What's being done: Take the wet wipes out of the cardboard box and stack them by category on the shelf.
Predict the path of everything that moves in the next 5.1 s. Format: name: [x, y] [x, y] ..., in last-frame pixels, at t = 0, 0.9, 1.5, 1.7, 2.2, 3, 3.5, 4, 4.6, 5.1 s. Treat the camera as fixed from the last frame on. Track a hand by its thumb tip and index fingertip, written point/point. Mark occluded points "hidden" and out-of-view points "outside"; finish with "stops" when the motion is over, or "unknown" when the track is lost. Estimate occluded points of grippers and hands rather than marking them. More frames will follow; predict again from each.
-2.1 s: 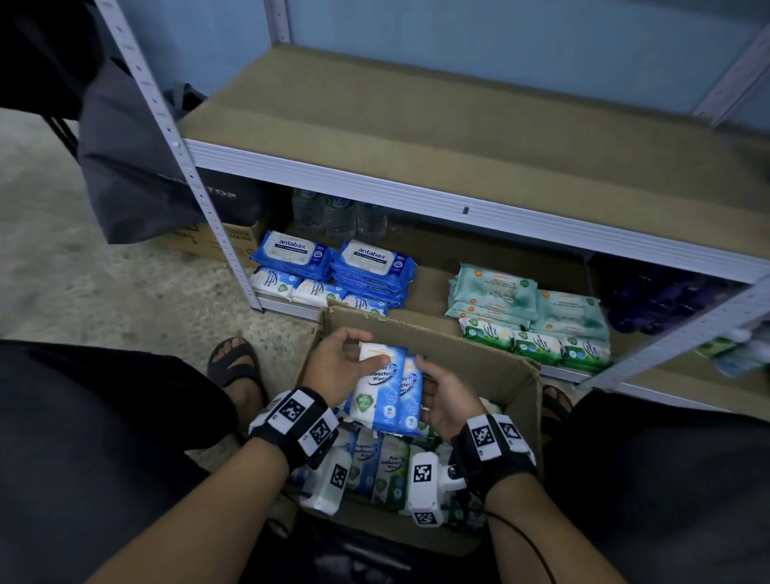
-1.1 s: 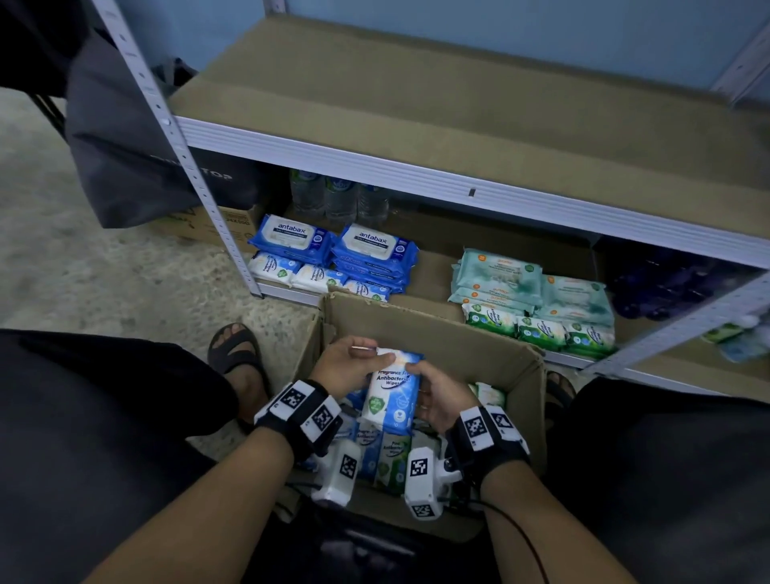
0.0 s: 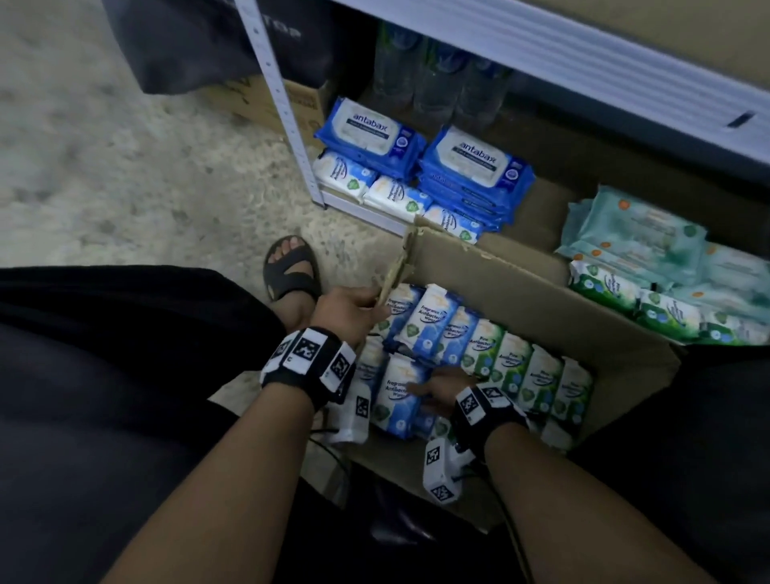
blue and white wipe packs: [401, 395] [464, 383] stops
open cardboard box: [493, 379] [500, 388] [488, 393] [488, 394] [529, 411] [556, 409] [550, 420] [566, 427] [577, 401] [577, 401]
stack of three teal wipe packs: [635, 238] [635, 238] [635, 238] [635, 238] [635, 238] [635, 238] [635, 238] [635, 238] [643, 236] [607, 232]
left hand: [389, 307]/[381, 293] [396, 307]/[388, 293] [401, 323]/[395, 326] [398, 328]/[394, 317] [451, 333]/[460, 322] [477, 322]/[499, 293] [494, 333]/[488, 303] [619, 324]/[605, 272] [684, 242]/[632, 233] [654, 222]/[603, 206]
right hand: [409, 387]/[425, 386] [485, 357]/[497, 357] [646, 462]/[658, 451] [645, 482]/[640, 458] [712, 510]/[694, 509] [746, 556]/[751, 505] [757, 570]/[747, 541] [739, 424]/[766, 398] [701, 263]/[726, 267] [651, 237]/[703, 237]

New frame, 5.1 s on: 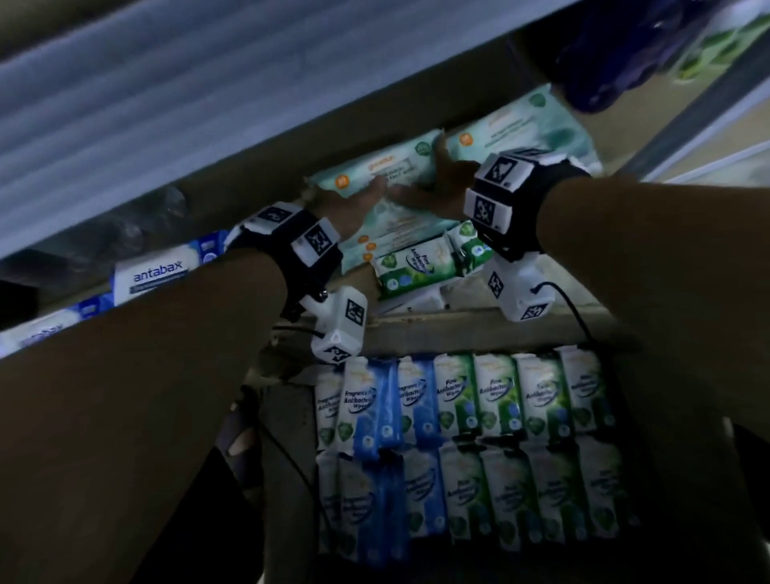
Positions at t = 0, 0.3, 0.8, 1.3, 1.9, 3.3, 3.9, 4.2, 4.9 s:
stack of three teal wipe packs: [383, 195] [383, 195] [377, 178] [467, 196] hidden hidden hidden outside hidden
left hand: [382, 173]/[341, 189] [385, 194]/[377, 196] [377, 193]/[371, 191] [455, 228]/[434, 204] unknown
right hand: [396, 189]/[447, 135] [391, 188]/[446, 137] [375, 183]/[412, 142] [480, 212]/[490, 159] unknown

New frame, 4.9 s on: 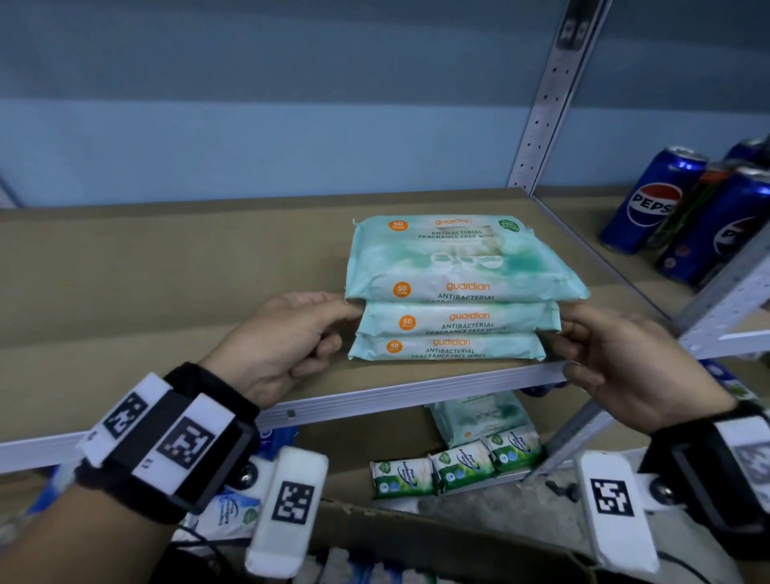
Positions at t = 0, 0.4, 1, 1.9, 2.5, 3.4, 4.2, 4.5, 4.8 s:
stack of three teal wipe packs: [457, 287] [459, 287] [456, 287] [454, 288] [452, 288] [544, 287] [532, 286] [521, 267] [507, 239]
left hand: [363, 311]/[364, 321] [363, 307]/[362, 326] [345, 300]/[338, 320] [350, 334]/[358, 342] [323, 267]/[330, 275] [468, 284]/[467, 270] [414, 352]/[409, 327] [405, 346]/[394, 323] [406, 346]/[396, 315]
right hand: [545, 311]/[550, 312] [546, 317]/[545, 325] [555, 308]/[578, 327] [535, 341]/[537, 356] [567, 315]/[571, 288] [607, 326]/[649, 250] [545, 356]/[562, 277] [537, 333]/[549, 264] [541, 268]/[523, 221]

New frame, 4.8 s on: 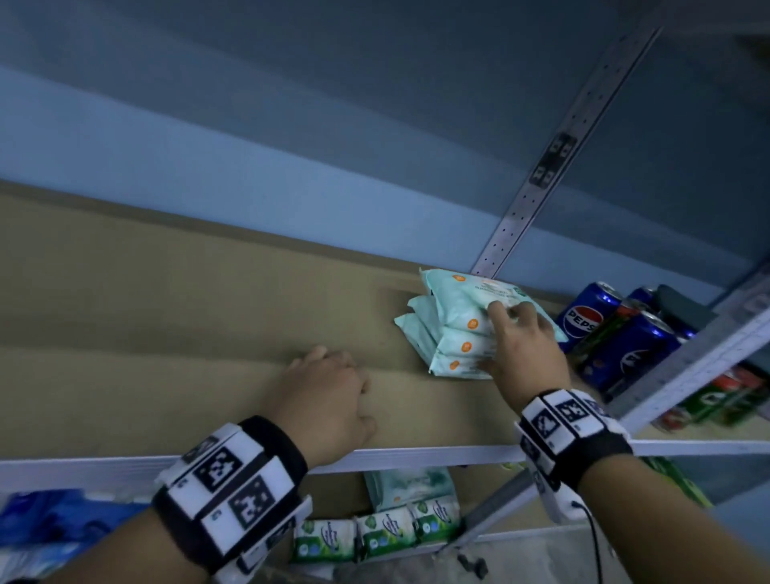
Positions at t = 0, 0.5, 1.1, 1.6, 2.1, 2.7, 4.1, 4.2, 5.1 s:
stack of three teal wipe packs: [472, 325] [461, 285] [458, 260] [467, 263] stops
stack of two teal wipe packs: [409, 486] [409, 486] [409, 486] [409, 486] [409, 486] [409, 486] [408, 459] [416, 465] [513, 544]
left hand: [384, 413]/[375, 380] [387, 412]/[373, 378] [392, 404]/[372, 367] [386, 417]/[370, 392] [417, 480]/[413, 455] [426, 557]/[414, 531] [413, 478]/[389, 476] [423, 486]/[404, 485] outside/[443, 486]
right hand: [499, 359]/[491, 317] [484, 302]/[474, 273] [482, 278]/[474, 253] [460, 317]/[481, 256] [487, 436]/[490, 385] [451, 538]/[452, 515] [418, 453]/[445, 442] [429, 455]/[459, 445] [566, 564]/[588, 544]

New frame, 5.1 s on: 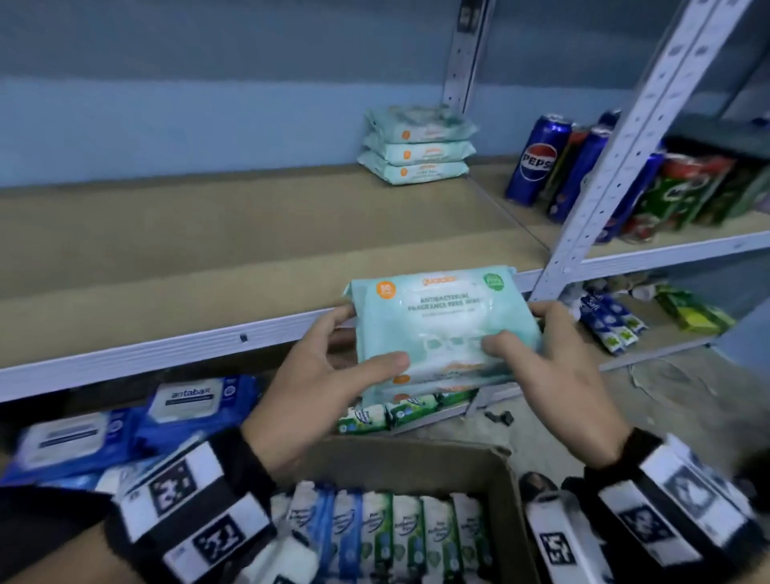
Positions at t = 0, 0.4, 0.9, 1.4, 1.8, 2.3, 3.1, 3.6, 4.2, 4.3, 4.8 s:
stack of two teal wipe packs: [442, 330] [346, 237] [327, 252] [330, 255] [333, 255] [334, 258] [337, 259] [329, 253] [332, 256] [330, 255] [319, 254]
left hand: [418, 367]/[377, 303] [290, 249]/[287, 212] [250, 232]/[268, 236] [257, 251]/[256, 264] [239, 251]/[244, 276] [247, 276]/[262, 280] [240, 287]/[239, 309] [263, 200]/[265, 189] [311, 237]/[311, 207] [311, 239]/[310, 205] [223, 261]/[235, 242]
right hand: [488, 333]/[511, 318] [390, 254]/[414, 227] [407, 220]/[383, 243] [405, 253]/[394, 256] [419, 252]/[417, 269] [416, 268]/[406, 275] [414, 275]/[416, 293] [381, 212]/[391, 195] [345, 240]/[351, 210] [344, 242]/[350, 211] [339, 313]/[333, 255]

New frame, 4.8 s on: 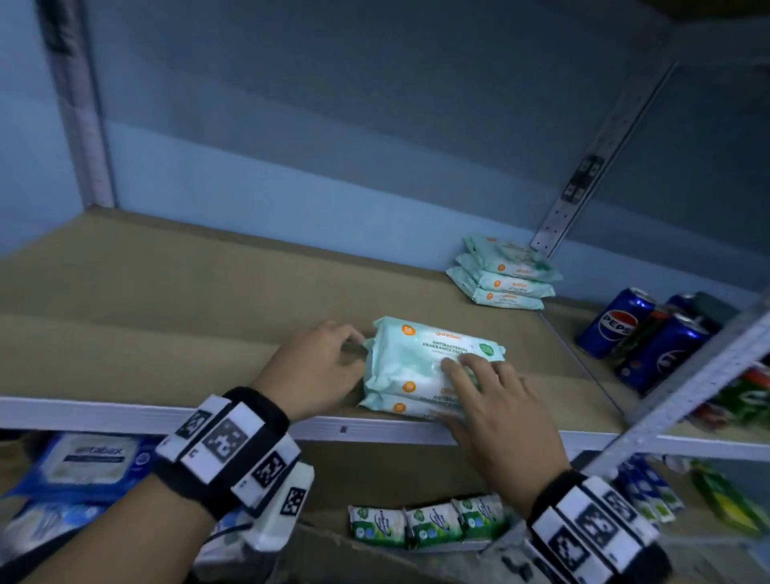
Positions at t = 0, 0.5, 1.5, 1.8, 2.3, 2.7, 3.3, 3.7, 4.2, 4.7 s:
stack of two teal wipe packs: [431, 368] [418, 333] [404, 265] [403, 261] [413, 261] [413, 261] [413, 261] hidden hidden hidden
small green and white wipe pack: [480, 515] [480, 515] [480, 515] [480, 515] [480, 515] [480, 515] [480, 515] [475, 518] [456, 520] [455, 523]
left hand: [362, 360]/[369, 341] [345, 385]/[333, 358] [342, 363]/[332, 342] [343, 363]/[333, 342] [346, 365]/[337, 343] [374, 398]/[372, 374] [431, 530]/[432, 514] [398, 521]/[399, 507] [386, 528]/[380, 503] [388, 514]/[388, 504]
right hand: [443, 435]/[450, 376] [440, 365]/[433, 329] [420, 277]/[415, 260] [422, 274]/[417, 258] [416, 305]/[417, 264] [468, 378]/[465, 336] [537, 539]/[539, 520] [495, 528]/[487, 504] [471, 519]/[466, 498] [471, 532]/[460, 497]

